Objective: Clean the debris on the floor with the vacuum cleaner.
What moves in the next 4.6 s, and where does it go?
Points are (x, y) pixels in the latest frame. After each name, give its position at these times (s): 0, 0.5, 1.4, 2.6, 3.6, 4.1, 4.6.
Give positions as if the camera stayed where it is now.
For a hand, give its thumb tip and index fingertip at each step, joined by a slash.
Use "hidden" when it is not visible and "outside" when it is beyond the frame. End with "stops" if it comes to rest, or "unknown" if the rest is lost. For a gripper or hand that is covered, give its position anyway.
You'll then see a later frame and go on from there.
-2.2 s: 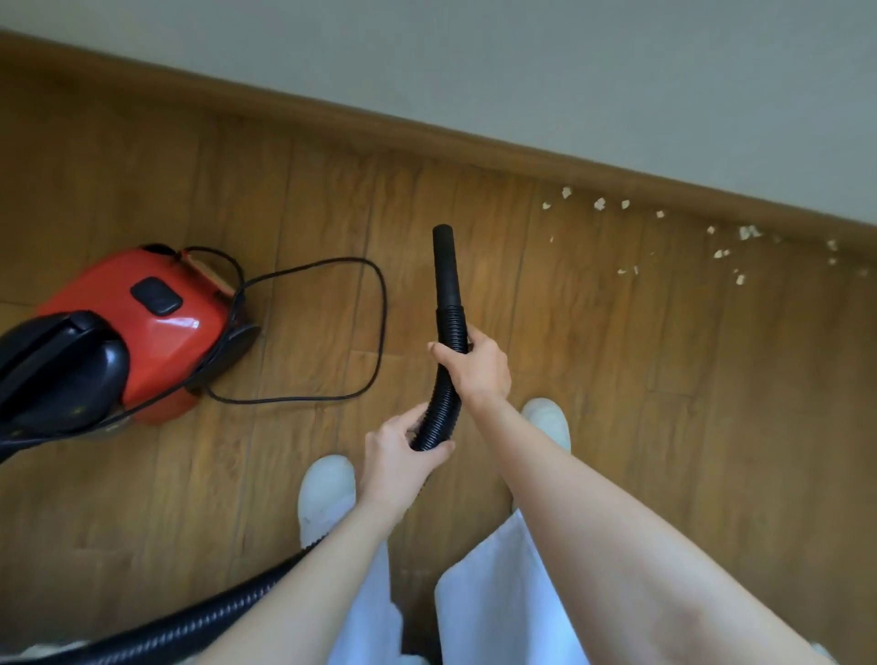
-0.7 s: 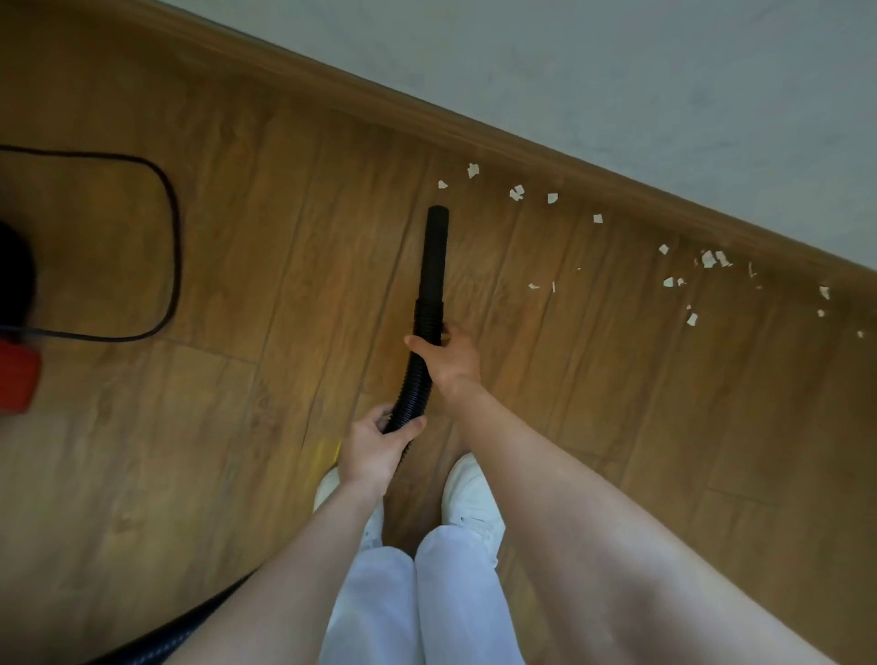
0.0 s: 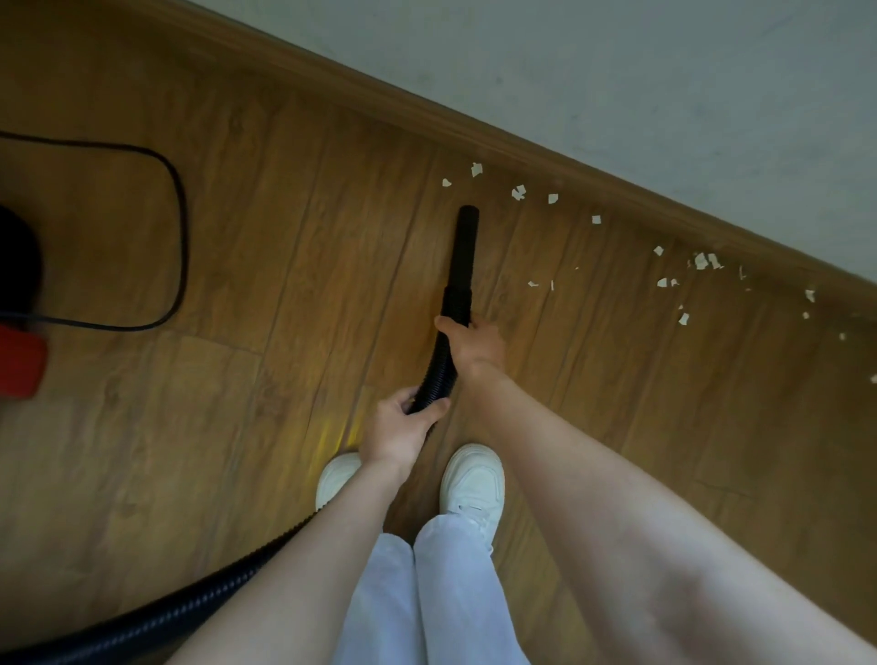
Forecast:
black vacuum hose with nozzle: (456, 302) (442, 279) (493, 281) (485, 304) (524, 375) (595, 368) (626, 366)
left hand: (449, 395)/(436, 389) (443, 372)/(428, 365) (482, 371)/(468, 364) (487, 402)/(473, 388) (512, 473)/(496, 457) (600, 469)/(575, 450) (621, 460)/(593, 439)
right hand: (438, 313)/(454, 316) (419, 293)/(446, 287) (474, 292)/(483, 298) (462, 320)/(474, 320) (498, 383)/(507, 386) (569, 382)/(573, 386) (596, 378)/(600, 386)

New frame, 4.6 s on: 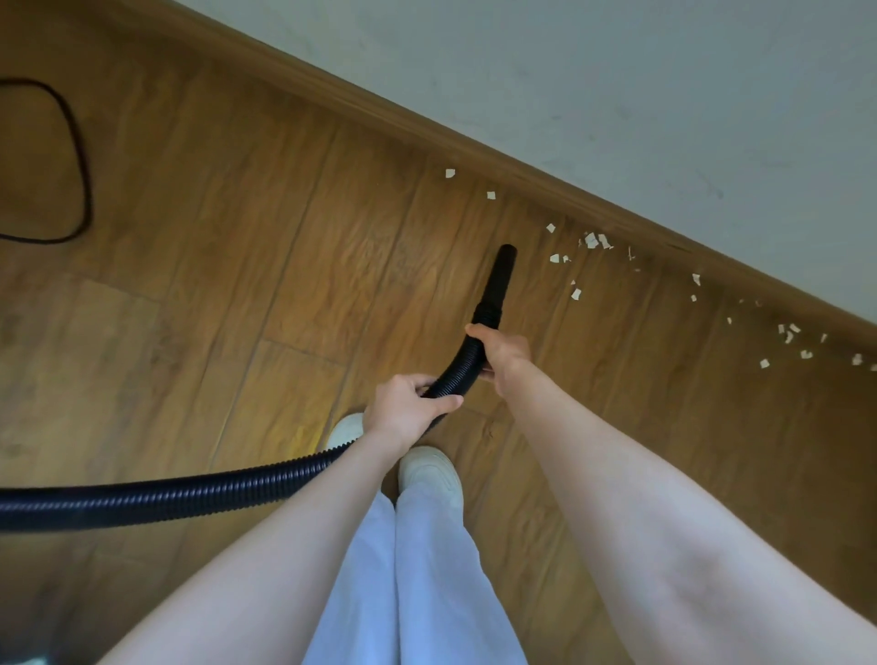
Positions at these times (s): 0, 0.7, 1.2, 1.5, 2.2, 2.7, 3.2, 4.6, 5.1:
black vacuum hose with nozzle: (486, 315) (445, 243) (414, 248) (434, 257) (436, 276) (419, 238) (454, 258) (558, 355) (549, 357)
left hand: (465, 396)/(449, 381) (431, 323)/(416, 316) (410, 331)/(395, 319) (424, 336)/(413, 326) (423, 355)/(411, 340) (413, 316)/(392, 308) (438, 339)/(425, 330) (551, 445)/(533, 423) (539, 445)/(516, 421)
right hand: (464, 330)/(476, 342) (424, 255)/(436, 261) (394, 260)/(412, 264) (414, 269)/(437, 269) (417, 285)/(437, 283) (399, 247)/(416, 249) (436, 272)/(447, 283) (535, 365)/(541, 372) (528, 366)/(534, 371)

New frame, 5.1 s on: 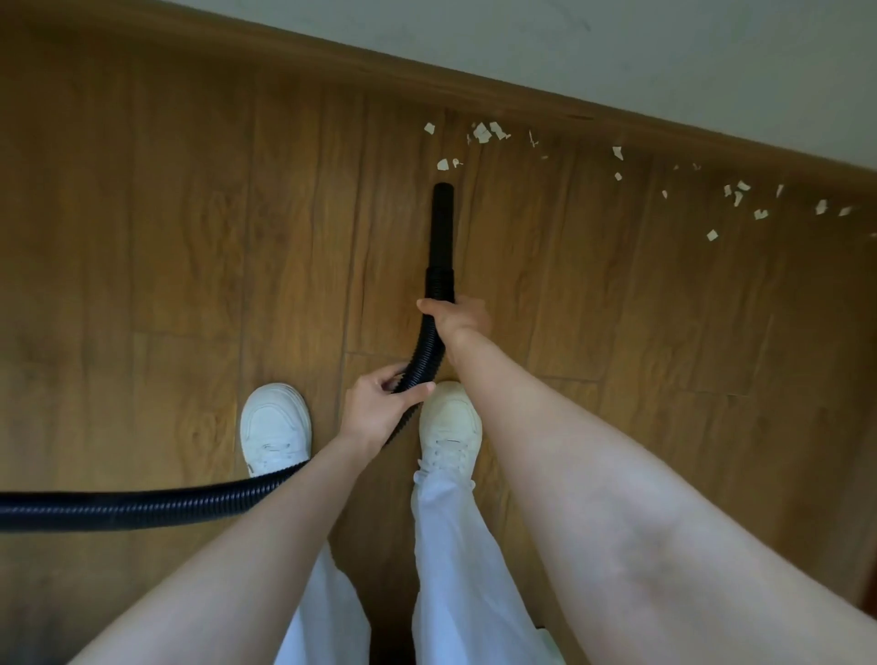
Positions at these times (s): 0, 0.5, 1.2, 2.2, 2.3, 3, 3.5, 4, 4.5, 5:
black vacuum hose with nozzle: (440, 284) (461, 250) (470, 254) (421, 218) (419, 219) (492, 212) (568, 237) (658, 262) (648, 254) (676, 250)
left hand: (437, 384)/(417, 362) (449, 345)/(430, 327) (459, 351)/(444, 330) (428, 321)/(411, 301) (425, 321)/(409, 299) (495, 305)/(472, 290) (548, 325)/(520, 310) (667, 350)/(627, 334) (672, 346)/(634, 329) (697, 339)/(646, 322)
right hand: (417, 299)/(434, 302) (439, 264)/(454, 273) (444, 274)/(464, 286) (396, 239)/(419, 248) (394, 239)/(415, 248) (468, 231)/(490, 240) (534, 248)/(548, 263) (631, 276)/(638, 276) (620, 269)/(622, 270) (650, 261)/(651, 269)

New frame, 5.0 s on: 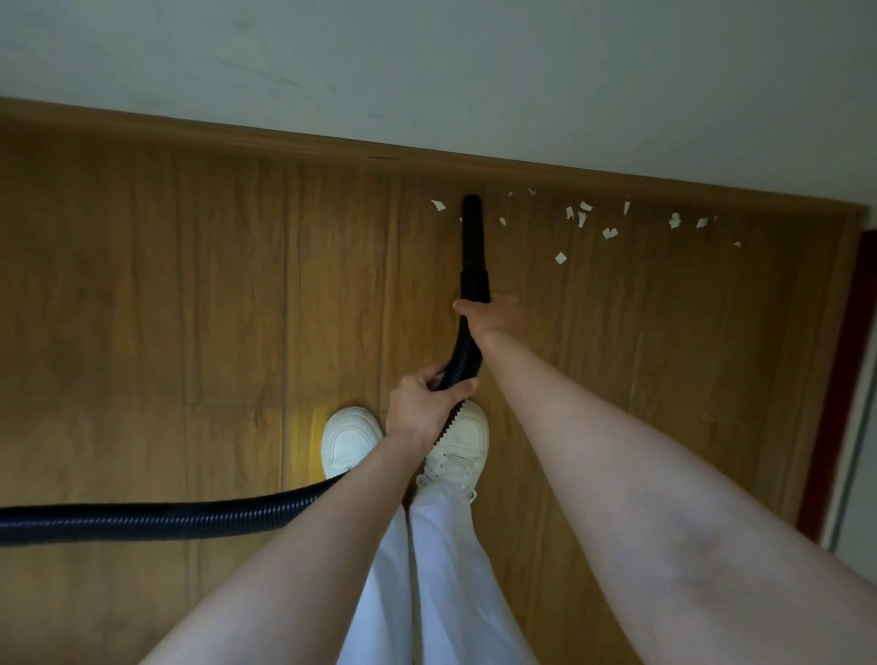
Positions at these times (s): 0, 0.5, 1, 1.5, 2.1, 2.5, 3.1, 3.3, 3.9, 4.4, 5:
black vacuum hose with nozzle: (474, 285) (456, 300) (436, 284) (476, 279) (522, 339) (481, 300) (519, 288) (532, 290) (617, 296) (581, 301) (557, 329)
left hand: (481, 379)/(453, 359) (455, 395)/(439, 380) (441, 377)/(421, 361) (470, 370)/(451, 352) (508, 427)/(491, 404) (479, 393)/(458, 371) (514, 375)/(492, 359) (523, 377)/(501, 359) (616, 378)/(588, 359) (584, 392)/(558, 367) (569, 426)/(545, 402)
right hand: (456, 297)/(468, 303) (438, 313)/(449, 321) (416, 296)/(433, 301) (453, 292)/(469, 302) (497, 347)/(510, 346) (458, 310)/(470, 309) (496, 300)/(505, 302) (509, 301)/(517, 304) (586, 304)/(592, 311) (555, 314)/(563, 311) (531, 342)/(542, 341)

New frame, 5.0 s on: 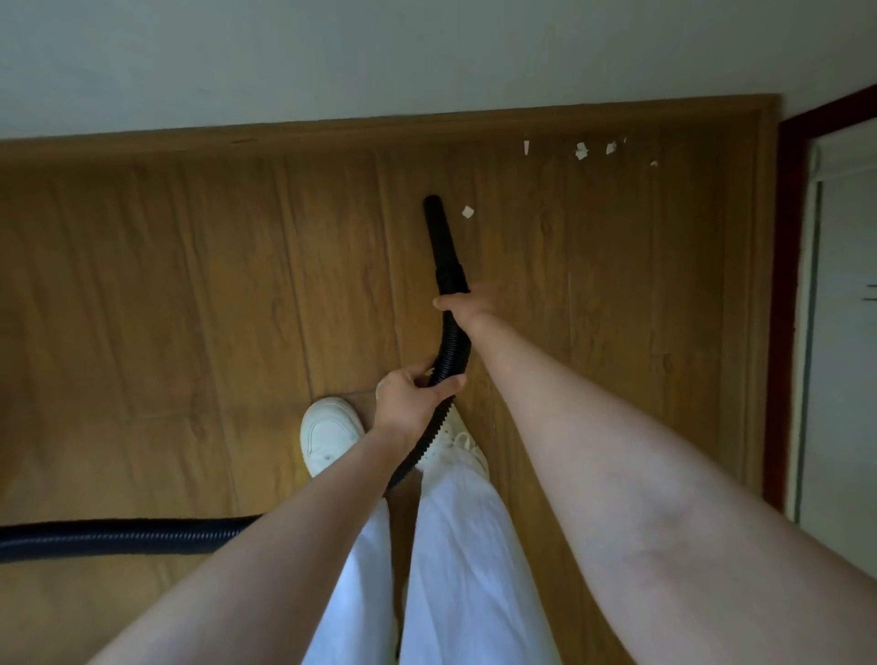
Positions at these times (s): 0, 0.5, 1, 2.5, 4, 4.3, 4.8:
black vacuum hose with nozzle: (451, 280) (504, 305) (450, 297) (539, 227) (620, 240) (635, 242) (669, 243)
left hand: (467, 375)/(449, 356) (497, 396)/(478, 375) (455, 392)/(442, 373) (569, 313)/(538, 301) (625, 322)/(600, 304) (636, 324)/(609, 312) (664, 318)/(639, 303)
right hand: (430, 299)/(449, 297) (482, 316)/(497, 316) (427, 311)/(442, 312) (520, 251)/(529, 247) (595, 256)/(598, 259) (611, 257)/(615, 255) (647, 252)/(648, 254)

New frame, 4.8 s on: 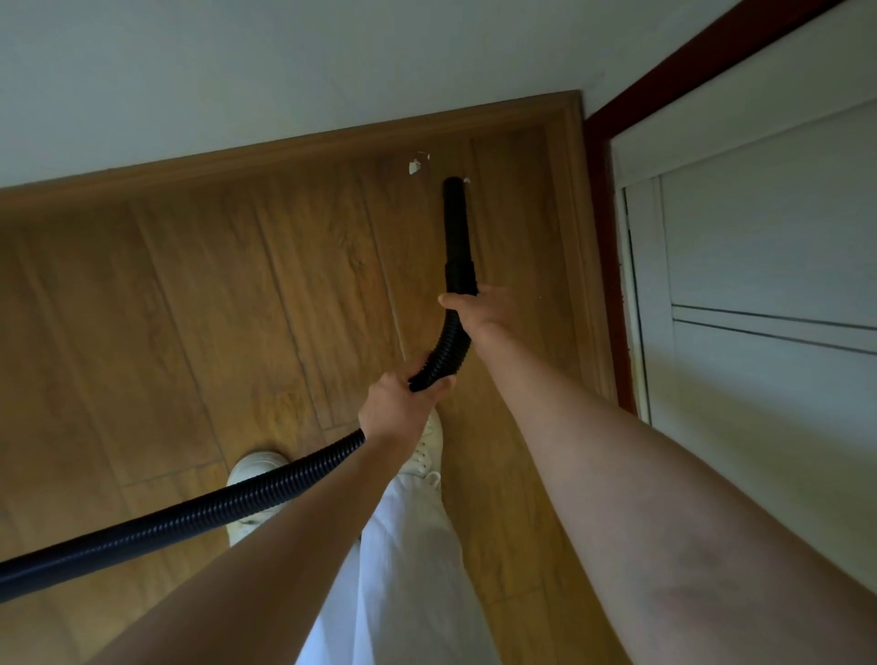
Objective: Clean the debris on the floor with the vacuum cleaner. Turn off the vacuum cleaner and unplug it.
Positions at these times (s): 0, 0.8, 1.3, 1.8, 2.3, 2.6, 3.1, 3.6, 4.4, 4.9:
black vacuum hose with nozzle: (460, 278) (480, 280) (448, 259) (500, 340) (514, 364) (488, 367) (483, 384) outside hidden hidden
left hand: (451, 370)/(435, 351) (455, 372)/(444, 347) (433, 355)/(418, 329) (467, 428)/(458, 402) (470, 449)/(462, 417) (463, 465)/(449, 432) (452, 492)/(440, 452) outside unknown
right hand: (439, 291)/(454, 288) (457, 290)/(471, 292) (425, 270)/(437, 280) (474, 346)/(484, 353) (484, 368)/(494, 383) (463, 372)/(472, 380) (452, 386)/(467, 384) outside/(32, 475) unknown

